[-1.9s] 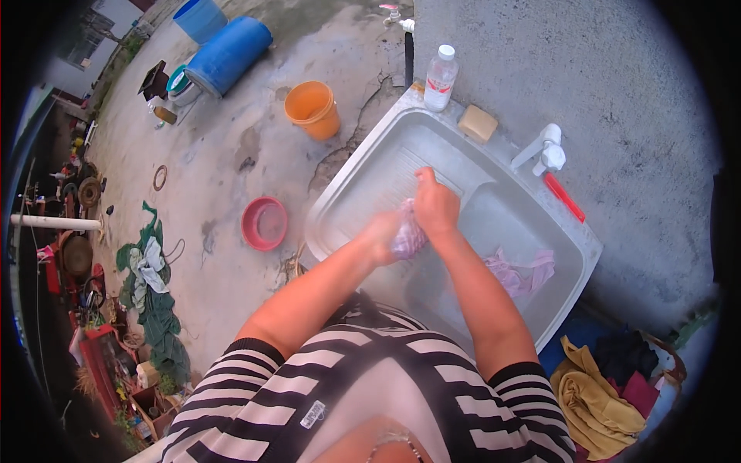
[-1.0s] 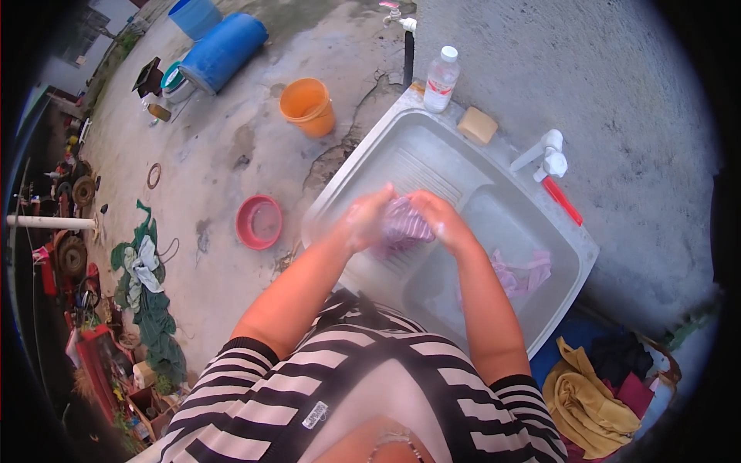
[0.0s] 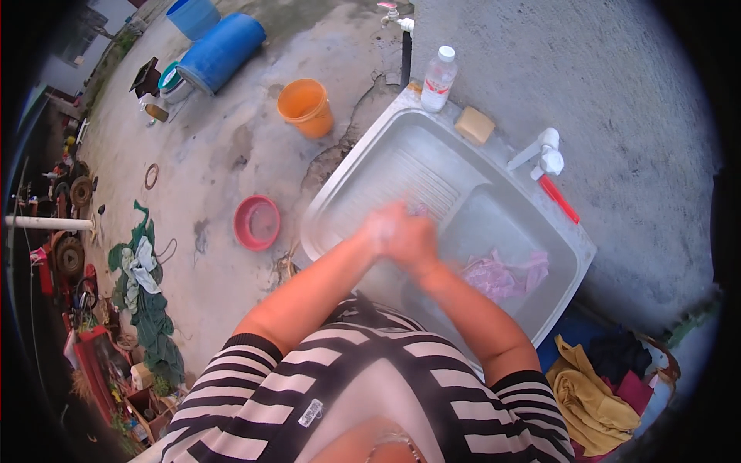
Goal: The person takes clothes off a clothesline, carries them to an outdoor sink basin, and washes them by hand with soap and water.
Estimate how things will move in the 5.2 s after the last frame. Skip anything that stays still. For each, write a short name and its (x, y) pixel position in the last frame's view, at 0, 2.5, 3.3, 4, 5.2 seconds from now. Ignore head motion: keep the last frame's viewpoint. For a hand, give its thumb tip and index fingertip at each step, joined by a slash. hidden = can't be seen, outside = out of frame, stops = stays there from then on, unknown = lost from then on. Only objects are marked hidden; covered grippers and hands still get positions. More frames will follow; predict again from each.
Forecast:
purple striped garment: (415, 213) (393, 211) (396, 228) (387, 191) (384, 203)
left hand: (407, 204)/(419, 209) (398, 207)/(403, 208) (392, 191)/(402, 193) (400, 192)/(421, 186) (401, 217)/(417, 213)
right hand: (389, 225)/(389, 220) (377, 215)/(382, 205) (409, 209)/(407, 208) (394, 205)/(401, 202) (389, 219)/(392, 209)

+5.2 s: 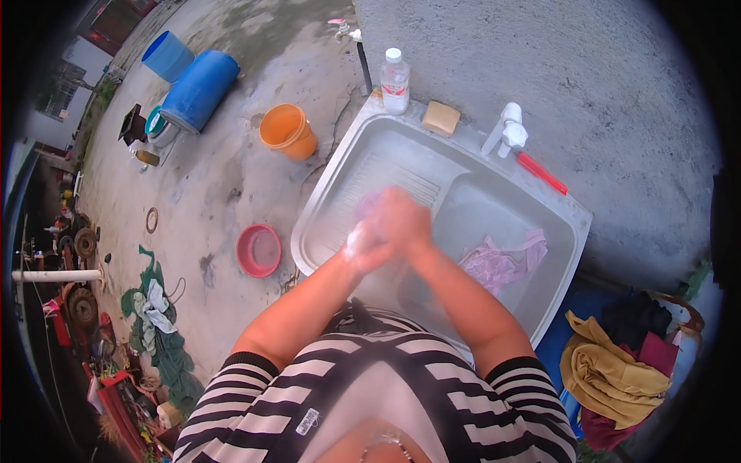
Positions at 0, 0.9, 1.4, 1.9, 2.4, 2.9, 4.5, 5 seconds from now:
purple striped garment: (373, 208) (461, 242) (460, 250) (438, 259) (447, 251) (424, 257) (437, 289) (428, 279)
left hand: (389, 220)/(405, 214) (429, 259)/(436, 264) (426, 255)/(430, 270) (435, 248)/(447, 258) (429, 250)/(437, 258) (429, 265)/(432, 264) (431, 273)/(442, 282) (417, 277)/(419, 283)
right hand: (380, 224)/(382, 213) (482, 222)/(491, 209) (479, 227)/(493, 216) (447, 234)/(446, 238) (472, 226)/(475, 218) (407, 264)/(413, 251) (455, 268)/(458, 259) (439, 279)/(445, 259)

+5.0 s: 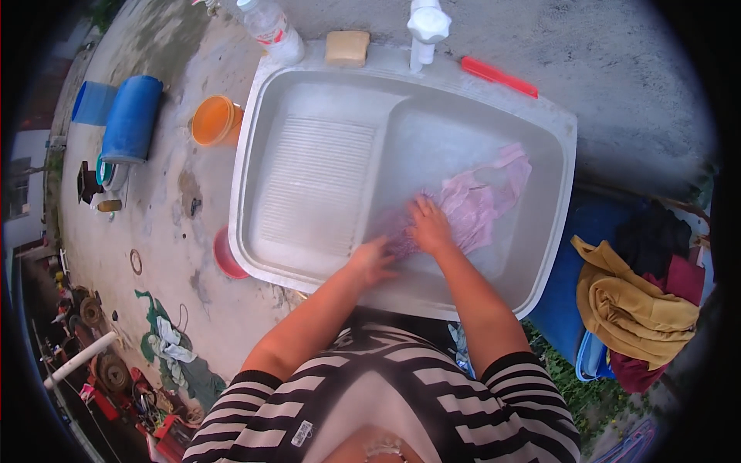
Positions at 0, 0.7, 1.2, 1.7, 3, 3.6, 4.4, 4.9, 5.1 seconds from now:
purple striped garment: (399, 233) (395, 240) (416, 218) (380, 217) (362, 204) (342, 204) hidden hidden hidden
light pink lace garment: (476, 206) (476, 206) (476, 206) (476, 206) (460, 200) (441, 199) (322, 186) (339, 193) (330, 191)
left hand: (384, 236)/(391, 240) (403, 233)/(410, 228) (384, 227)/(396, 237) (363, 208)/(371, 210) (346, 218)/(346, 192) (317, 220)/(322, 200) (311, 168)/(306, 155) (323, 152)/(318, 143) (337, 224)/(333, 209)
right hand: (412, 228)/(413, 203) (390, 220)/(395, 216) (425, 199)/(425, 185) (384, 204)/(381, 185) (442, 234)/(440, 215) (448, 228)/(457, 202) (344, 175)/(338, 149) (336, 144)/(335, 135) (349, 228)/(347, 217)

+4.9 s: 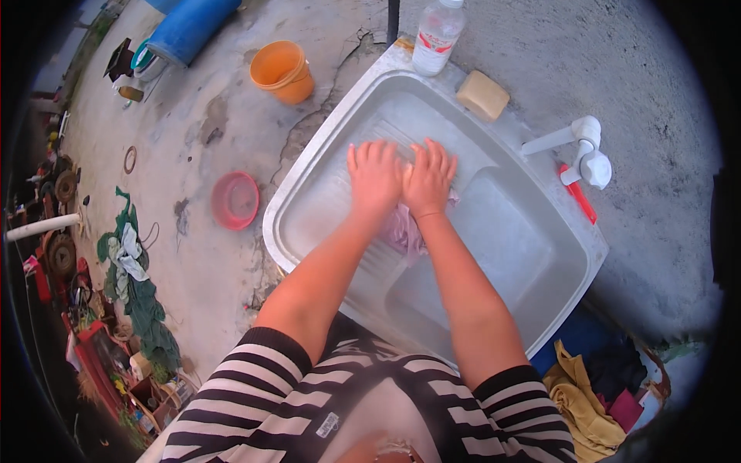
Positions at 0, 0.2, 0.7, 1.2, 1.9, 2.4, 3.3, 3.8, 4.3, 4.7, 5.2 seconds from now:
light pink lace garment: (402, 225) (394, 218) (386, 234) (378, 241) (353, 266) (351, 264) (347, 278) (348, 279) (355, 268) (352, 263) (500, 289)
left hand: (393, 171)/(391, 159) (377, 246)/(379, 231) (375, 241)/(376, 234) (367, 250)/(362, 232) (345, 255)/(358, 233) (352, 258)/(363, 240) (327, 248)/(327, 237) (317, 245)/(315, 240) (198, 264)/(183, 251) (282, 233)/(281, 218) (382, 258)/(386, 225)
right hand: (409, 170)/(411, 160) (384, 254)/(387, 243) (400, 255)/(398, 242) (404, 244)/(407, 223) (398, 284)/(394, 270) (379, 257)/(395, 233) (365, 234)/(358, 228) (366, 232)/(359, 227) (369, 232)/(364, 223) (373, 271)/(372, 250) (532, 304)/(540, 286)

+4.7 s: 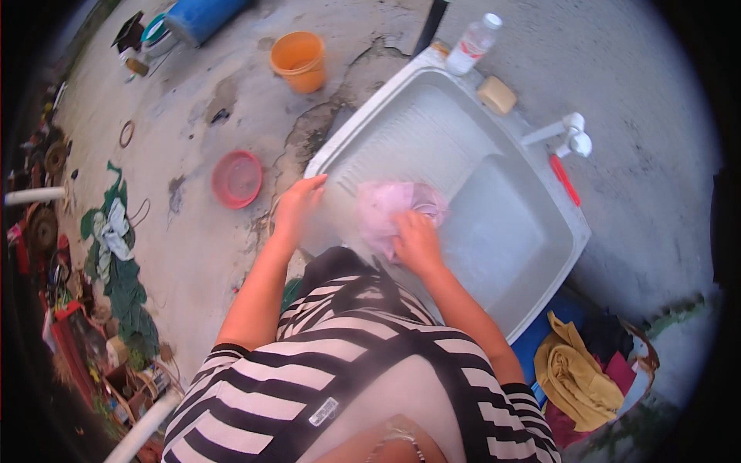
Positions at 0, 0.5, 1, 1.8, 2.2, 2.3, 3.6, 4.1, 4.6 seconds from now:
purple striped garment: hidden hidden (441, 217) (468, 259) (499, 249) stops
light pink lace garment: (394, 212) (508, 240) (470, 248) (457, 234) (429, 186) (416, 177) (450, 192) (452, 187) (436, 185)
left hand: (317, 190)/(318, 177) (406, 221)/(413, 191) (398, 228)/(411, 211) (458, 245)/(446, 247) (417, 163)/(413, 161) (416, 170)/(407, 163) (409, 191)/(410, 179) (425, 196)/(421, 189) (423, 195)/(420, 190)
right hand: (397, 232)/(400, 212) (534, 264)/(540, 250) (445, 262)/(460, 245) (457, 250)/(464, 240) (439, 176)/(442, 162) (424, 172)/(430, 161) (414, 188)/(418, 182) (425, 194)/(427, 189) (434, 192)/(430, 186)

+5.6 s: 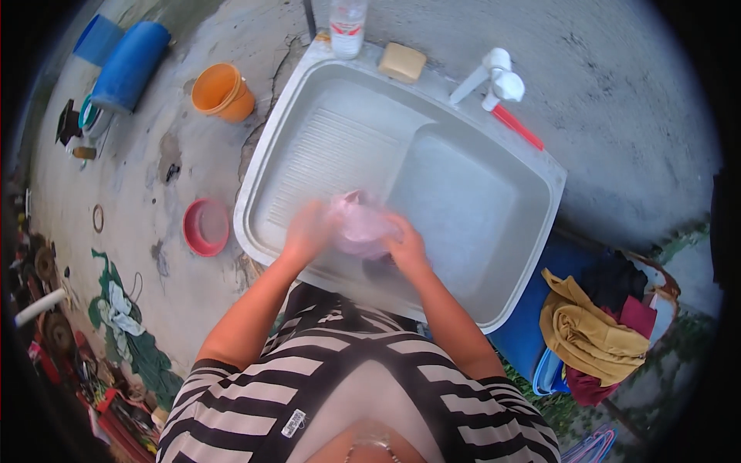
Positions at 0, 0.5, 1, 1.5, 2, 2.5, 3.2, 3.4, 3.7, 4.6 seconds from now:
light pink lace garment: (360, 226) (436, 232) (400, 223) (422, 212) (404, 222) (426, 171) (438, 151) (445, 158) (424, 154) (433, 169)
white tap knob: (508, 86) (508, 86) (508, 86) (508, 86) (508, 86) (495, 80) (492, 85) (485, 96) stops
left hand: (334, 218)/(325, 208) (398, 228)/(395, 222) (410, 213)/(414, 214) (410, 210)/(396, 211) (418, 209)/(428, 210) (415, 143)/(428, 149) (423, 125)/(445, 130) (424, 126)/(446, 132) (420, 137)/(434, 142) (426, 148)/(433, 155)
right hand: (384, 237)/(391, 215) (465, 236)/(482, 234) (398, 210)/(403, 207) (448, 225)/(456, 224) (415, 212)/(417, 211) (483, 94)/(504, 79) (493, 106)/(484, 76) (487, 138)/(481, 130) (414, 171)/(421, 156) (448, 142)/(449, 138)

